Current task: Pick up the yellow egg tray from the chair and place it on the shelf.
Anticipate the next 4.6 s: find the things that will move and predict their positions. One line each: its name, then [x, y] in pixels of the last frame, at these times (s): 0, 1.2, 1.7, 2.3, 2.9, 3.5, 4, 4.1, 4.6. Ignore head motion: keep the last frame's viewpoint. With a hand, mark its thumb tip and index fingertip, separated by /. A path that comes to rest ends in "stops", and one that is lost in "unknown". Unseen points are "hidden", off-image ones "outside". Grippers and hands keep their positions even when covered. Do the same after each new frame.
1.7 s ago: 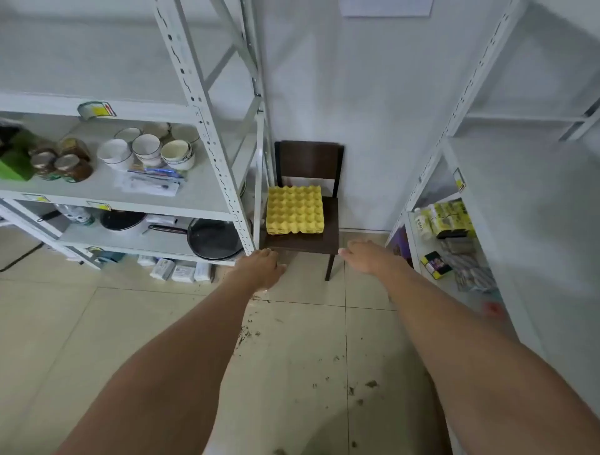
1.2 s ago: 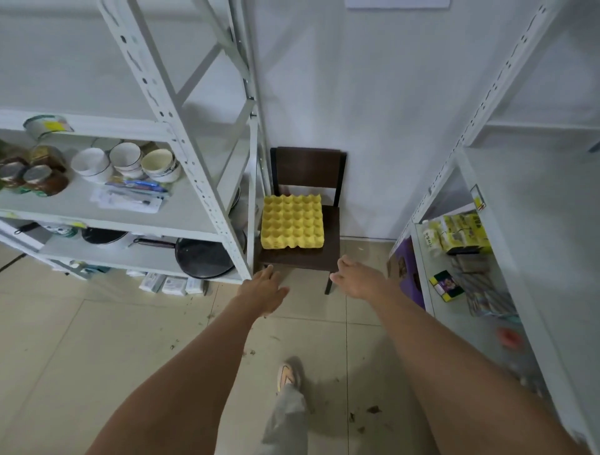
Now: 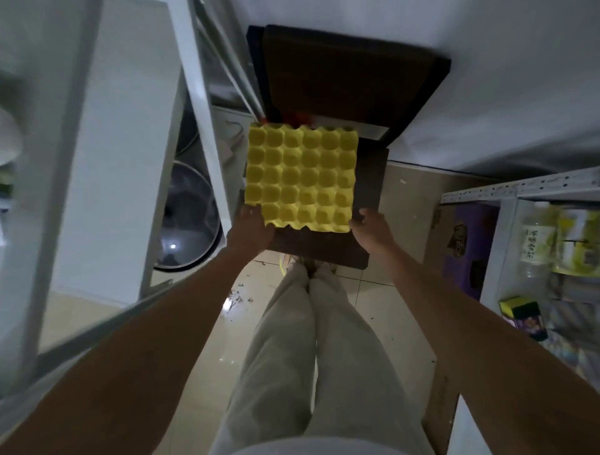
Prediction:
yellow egg tray: [301, 176] [304, 175] [301, 176] [298, 182] [294, 181] [297, 186] [377, 189] [413, 196] outside
left hand: [268, 223]/[259, 205] [249, 188]/[244, 185] [243, 184]/[238, 180] [237, 192]/[237, 186] [233, 193]/[235, 194] [238, 198]/[240, 197] [299, 187]/[300, 194] [328, 184]/[329, 190] outside
right hand: [352, 219]/[361, 210] [349, 199]/[356, 197] [348, 205]/[356, 202] [347, 211]/[356, 205] [347, 199]/[351, 199] [355, 208]/[356, 207] [440, 245]/[438, 249] [480, 266]/[472, 271] outside

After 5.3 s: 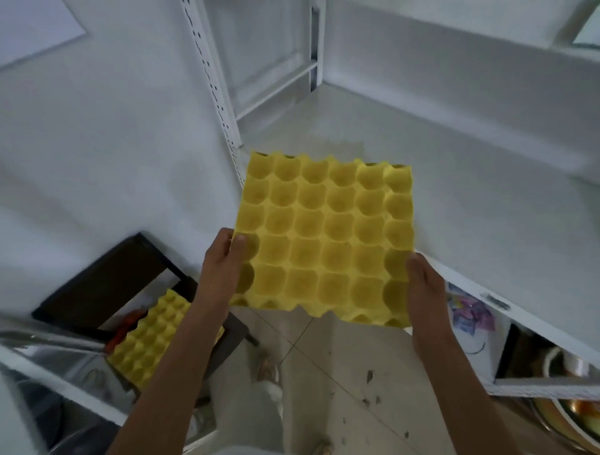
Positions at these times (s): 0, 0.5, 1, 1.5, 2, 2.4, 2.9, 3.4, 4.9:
yellow egg tray: [324, 235] [295, 149] [313, 118] [312, 111] [307, 107] [293, 110] [287, 105] [278, 108] [294, 105]
left hand: [243, 234]/[245, 248] [243, 160]/[248, 169] [271, 129]/[271, 125] [273, 118]/[271, 110] [275, 132]/[266, 120] [266, 153]/[263, 131] [259, 151]/[263, 129] [254, 153]/[260, 136] [280, 146]/[282, 122]
right hand: [412, 257]/[393, 256] [365, 178]/[358, 193] [364, 145]/[362, 148] [350, 142]/[352, 141] [347, 138]/[351, 139] [330, 144]/[335, 146] [320, 141]/[331, 140] [306, 140]/[319, 140] [330, 137]/[347, 128]

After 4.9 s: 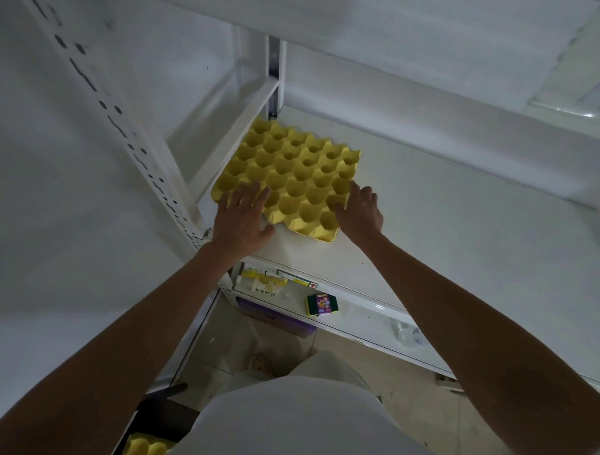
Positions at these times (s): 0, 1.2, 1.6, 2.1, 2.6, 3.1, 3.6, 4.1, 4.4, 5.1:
orange-yellow egg tray: [147, 446] [147, 446] [147, 446] [147, 446] outside outside outside [198, 430] [271, 360] [414, 370]
left hand: [270, 228]/[263, 189] outside outside outside outside outside outside outside outside outside
right hand: [336, 203]/[353, 185] outside outside outside outside/[191, 442] [195, 451]/[201, 450] outside/[202, 453] [238, 440]/[239, 440] [355, 445]/[348, 441] outside

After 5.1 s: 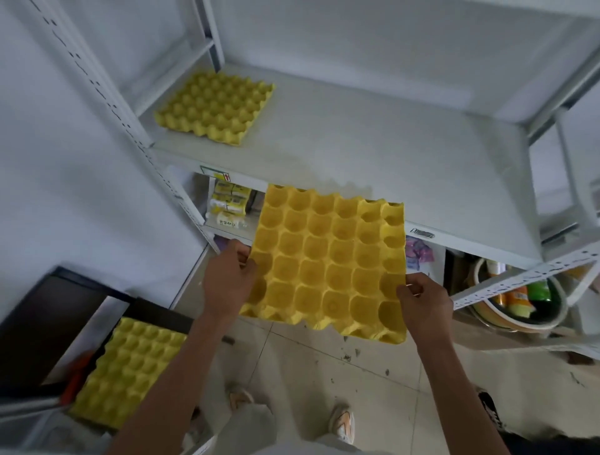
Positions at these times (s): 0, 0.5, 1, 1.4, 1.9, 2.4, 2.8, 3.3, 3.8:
orange-yellow egg tray: [328, 260] [310, 250] [292, 224] [296, 191] [310, 173] [317, 151] [317, 143] stops
left hand: [252, 258]/[249, 255] [233, 239]/[234, 239] [217, 199]/[217, 198] [229, 167]/[229, 166] [249, 148]/[247, 148] [240, 128]/[243, 115] [231, 138]/[235, 117] stops
right hand: [402, 287]/[397, 282] [380, 270]/[377, 267] [348, 239]/[345, 236] [344, 201]/[341, 199] [352, 185]/[350, 185] [348, 156]/[351, 158] [348, 148]/[349, 149] [347, 144]/[351, 145] [348, 144]/[350, 144]

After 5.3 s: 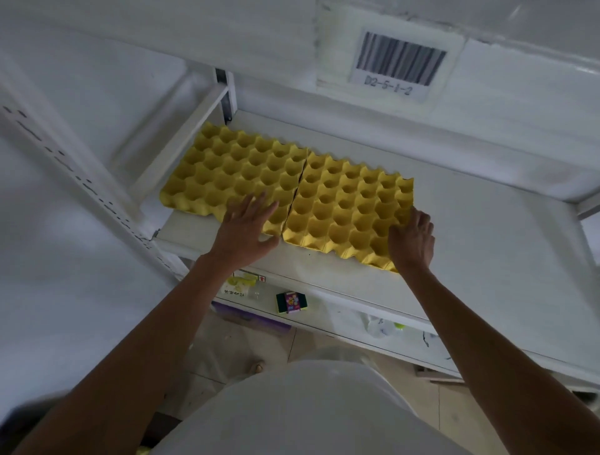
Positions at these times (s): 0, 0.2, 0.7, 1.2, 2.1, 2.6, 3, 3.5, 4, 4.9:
yellow egg tray: outside outside outside outside outside outside outside outside outside [343, 437]
left hand: [278, 236]/[274, 198] [286, 258]/[275, 220] outside/[288, 425] outside outside outside outside outside outside outside
right hand: [397, 228]/[412, 213] [379, 239]/[388, 215] [347, 365]/[332, 334] outside outside outside/[169, 454] outside/[165, 451] [158, 452]/[159, 447] [175, 432]/[177, 424] outside

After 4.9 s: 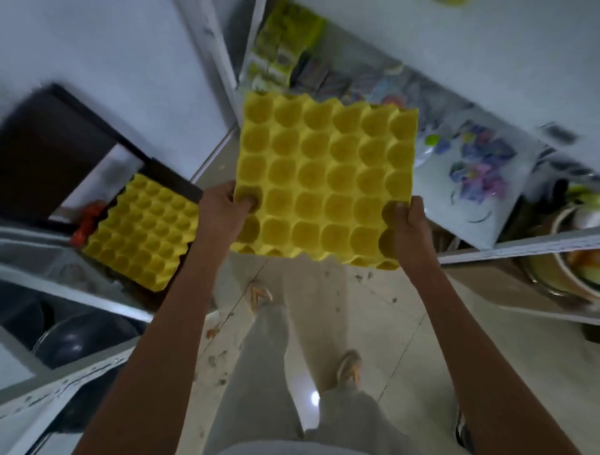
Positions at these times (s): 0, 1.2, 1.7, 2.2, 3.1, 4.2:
yellow egg tray: [324, 178] [485, 111] [553, 40] [579, 30] [566, 2] outside
left hand: [252, 199]/[256, 199] [398, 87]/[399, 103] outside/[470, 11] outside outside outside
right hand: [399, 203]/[395, 209] [590, 150]/[578, 160] outside outside outside outside

